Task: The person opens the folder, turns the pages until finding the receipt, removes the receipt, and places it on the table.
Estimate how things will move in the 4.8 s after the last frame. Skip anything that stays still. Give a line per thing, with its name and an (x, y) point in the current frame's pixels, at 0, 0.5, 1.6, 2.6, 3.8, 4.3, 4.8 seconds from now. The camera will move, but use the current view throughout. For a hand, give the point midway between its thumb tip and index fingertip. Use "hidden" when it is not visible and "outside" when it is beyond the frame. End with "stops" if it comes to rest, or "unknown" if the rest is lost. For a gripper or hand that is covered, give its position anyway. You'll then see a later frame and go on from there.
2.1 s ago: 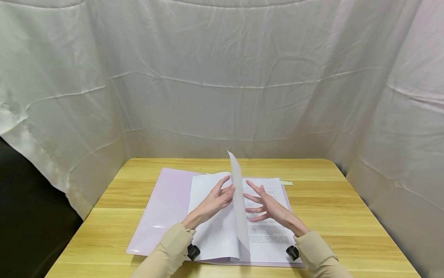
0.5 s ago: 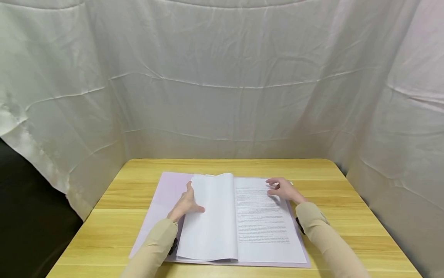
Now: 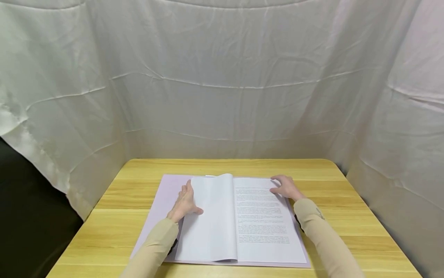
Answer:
white printed page: (264, 218) (264, 218) (264, 216) (265, 214) (258, 211) (253, 210) (245, 209)
left hand: (197, 195) (204, 198) (207, 202) (212, 196) (216, 193) (223, 189) (229, 187)
right hand: (272, 184) (272, 182) (274, 179) (275, 180) (275, 179) (267, 180) (259, 182)

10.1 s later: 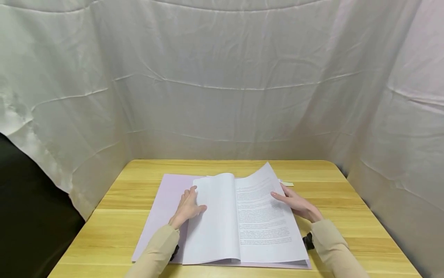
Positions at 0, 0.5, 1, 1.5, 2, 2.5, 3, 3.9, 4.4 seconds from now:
white printed page: (266, 215) (265, 212) (261, 211) (253, 210) (245, 208) (244, 207) (235, 209) (221, 214) (213, 217)
left hand: (202, 196) (205, 195) (212, 192) (222, 188) (234, 184) (236, 184) (228, 188) (208, 193) (200, 198)
right hand: (272, 188) (273, 186) (270, 179) (267, 178) (262, 179) (260, 180) (259, 183) (266, 187) (269, 185)

